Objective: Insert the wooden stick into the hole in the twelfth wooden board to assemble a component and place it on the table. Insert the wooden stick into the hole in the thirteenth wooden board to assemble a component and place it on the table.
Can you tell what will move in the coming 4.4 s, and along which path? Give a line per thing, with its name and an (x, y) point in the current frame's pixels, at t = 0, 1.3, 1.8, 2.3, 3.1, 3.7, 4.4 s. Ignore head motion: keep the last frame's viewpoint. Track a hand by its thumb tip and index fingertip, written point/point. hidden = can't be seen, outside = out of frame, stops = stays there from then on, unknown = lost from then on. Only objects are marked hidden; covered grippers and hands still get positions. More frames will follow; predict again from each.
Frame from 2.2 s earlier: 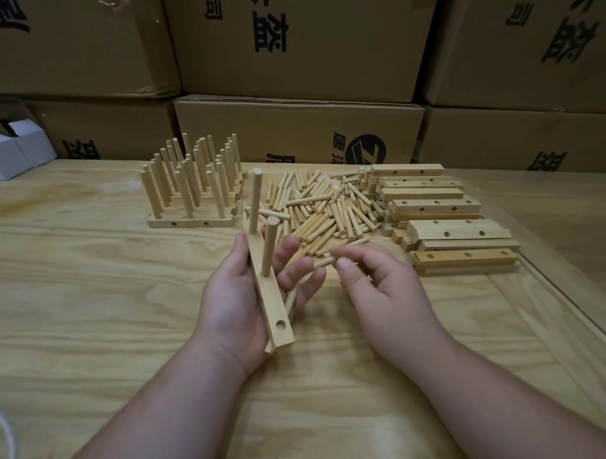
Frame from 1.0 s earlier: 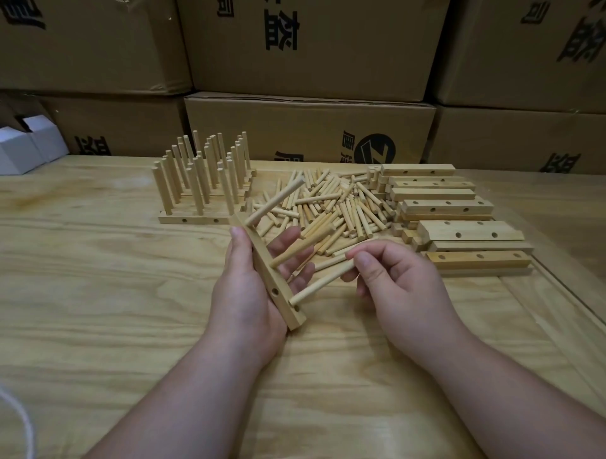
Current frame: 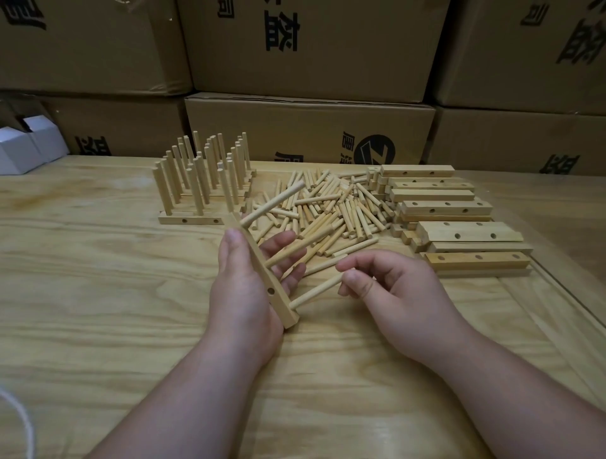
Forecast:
pale wooden board with pegs: (260, 272) hidden hidden (199, 226) stops
wooden dowel: (320, 289) hidden hidden (228, 198) stops
darker wooden board with holes: (477, 260) (477, 260) (477, 260) (477, 260) (477, 260) (387, 247) (326, 264)

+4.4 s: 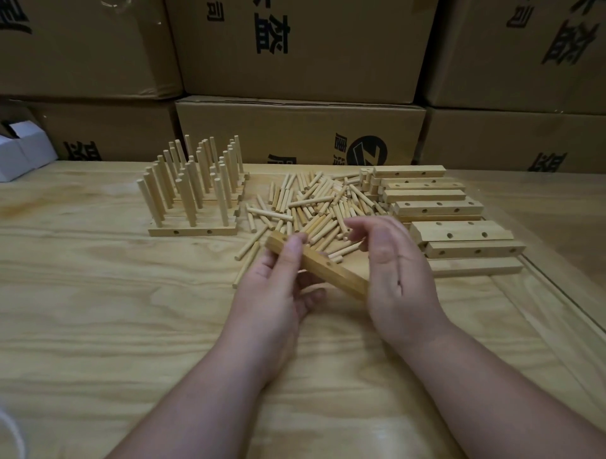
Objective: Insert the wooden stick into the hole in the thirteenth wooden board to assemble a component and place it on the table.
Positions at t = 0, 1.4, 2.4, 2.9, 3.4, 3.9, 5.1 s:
darker wooden board with holes: (320, 267) (292, 275) (278, 291) (286, 292) (294, 297) (292, 296) (303, 230)
wooden dowel: hidden (337, 279) (332, 235) (322, 240) (332, 239) (336, 241) (340, 255)
left hand: (300, 241)/(310, 236) (253, 233)/(277, 233) (254, 233)/(291, 228) (269, 240)/(299, 226) (289, 240)/(314, 233) (291, 238)/(299, 216) (308, 244)/(294, 246)
right hand: (372, 224)/(345, 221) (333, 276)/(323, 244) (348, 247)/(338, 231) (347, 244)/(335, 234) (357, 236)/(345, 230) (351, 236)/(344, 241) (363, 232)/(355, 258)

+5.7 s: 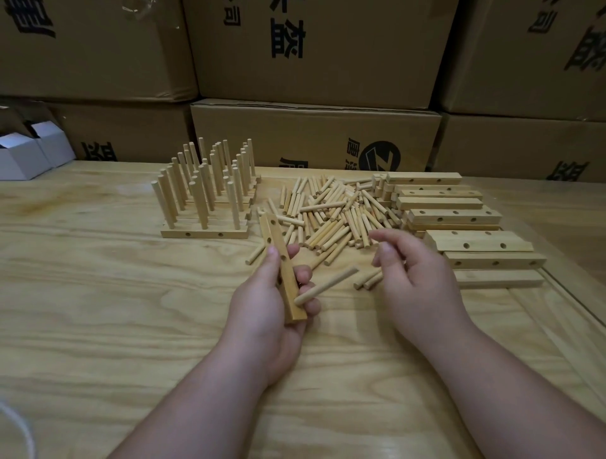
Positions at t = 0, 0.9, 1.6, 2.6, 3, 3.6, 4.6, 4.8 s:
darker wooden board with holes: (283, 268) (300, 282) (311, 286) (310, 285) (310, 287) (315, 289) (318, 292) (319, 293)
wooden dowel: (327, 286) (344, 322) (365, 324) (364, 319) (337, 320) (360, 345) (366, 343) (370, 344)
wooden dowel: (366, 278) (357, 268) (365, 252) (343, 269) (340, 264) (364, 285) (368, 287) (370, 288)
wooden dowel: (374, 281) (372, 242) (408, 232) (400, 258) (389, 270) (364, 237) (364, 244) (366, 245)
left hand: (276, 244)/(303, 246) (298, 259)/(322, 259) (305, 271)/(330, 260) (305, 268)/(329, 258) (302, 269)/(317, 249) (312, 272)/(319, 249) (320, 268)/(319, 250) (325, 271)/(323, 252)
right hand: (386, 245)/(365, 237) (354, 251)/(351, 257) (386, 239)/(383, 244) (362, 257)/(383, 268) (389, 233)/(375, 241) (393, 233)/(380, 228) (389, 234)/(398, 257) (391, 234)/(408, 260)

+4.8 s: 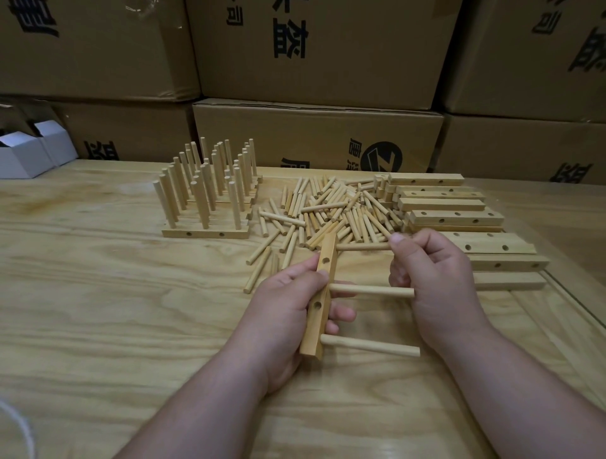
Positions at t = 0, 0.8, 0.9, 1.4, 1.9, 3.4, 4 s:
darker wooden board with holes: (320, 294) (322, 298) (323, 297) (311, 283) (279, 257) (178, 237) (173, 234)
wooden dowel: (370, 345) (375, 352) (376, 353) (363, 303) (333, 223) (222, 213) (218, 208)
wooden dowel: (371, 290) (374, 292) (374, 291) (348, 254) (283, 213) (184, 210) (180, 209)
wooden dowel: (367, 246) (369, 252) (369, 252) (333, 215) (234, 203) (134, 208) (129, 207)
left hand: (326, 272)/(324, 253) (333, 273)/(331, 254) (334, 274)/(329, 253) (307, 262)/(322, 254) (273, 254)/(279, 236) (240, 260)/(248, 241) (238, 257)/(245, 232)
right hand: (392, 235)/(409, 262) (394, 234)/(406, 278) (394, 236)/(404, 278) (426, 221)/(398, 267) (342, 273)/(343, 267) (241, 240)/(239, 242) (233, 239)/(238, 242)

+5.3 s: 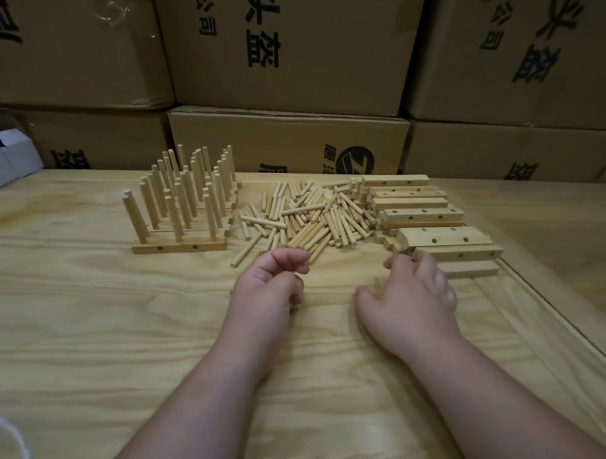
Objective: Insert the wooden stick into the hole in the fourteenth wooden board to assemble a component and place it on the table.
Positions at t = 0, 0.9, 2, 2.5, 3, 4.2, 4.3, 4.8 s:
pale wooden board with holes: (453, 270) (364, 275) (279, 261) (251, 280) (254, 280) stops
wooden dowel: hidden hidden hidden hidden hidden (332, 266) (332, 266) (358, 262)
left hand: (297, 291)/(312, 257) (286, 284)/(300, 259) (255, 250)/(271, 241) (232, 261)/(246, 242) (234, 260)/(253, 243) (235, 259)/(255, 244) (236, 260)/(255, 243) (242, 258)/(262, 243)
right hand: (361, 285)/(387, 260) (360, 273)/(350, 257) (325, 258)/(312, 263) (302, 298)/(288, 260) (301, 280)/(308, 246) (340, 283)/(328, 264) (353, 271)/(336, 249) (314, 258)/(335, 269)

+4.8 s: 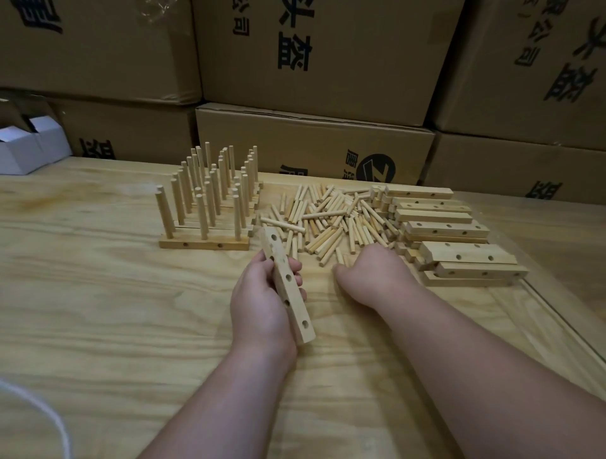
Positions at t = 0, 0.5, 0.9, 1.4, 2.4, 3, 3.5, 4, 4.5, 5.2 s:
pale wooden board with holes: (288, 285) (313, 298) (316, 308) (318, 311) (324, 314) (325, 319) (328, 322) (329, 325) (325, 314) (319, 310)
wooden dowel: (341, 259) (398, 290) (386, 285) (384, 277) (361, 274) (366, 279) (364, 278) (370, 281) (372, 269) (364, 260)
wooden dowel: (384, 274) (415, 272) (406, 266) (402, 276) (403, 313) (409, 315) (404, 311) (412, 315) (409, 304) (415, 295)
left hand: (270, 262)/(292, 249) (302, 267)/(311, 236) (311, 256)/(322, 234) (321, 258)/(327, 244) (331, 264)/(341, 251) (337, 268)/(345, 250) (344, 267)/(341, 267) (349, 277)/(346, 264) (333, 265)/(328, 248) (320, 261)/(322, 251)
right hand: (335, 265)/(356, 278) (389, 267)/(383, 288) (378, 268)/(366, 268) (366, 277)/(369, 270) (366, 277)/(365, 275) (379, 276)/(365, 285) (362, 283)/(368, 281) (375, 281)/(370, 283) (389, 266)/(370, 265) (401, 253)/(383, 255)

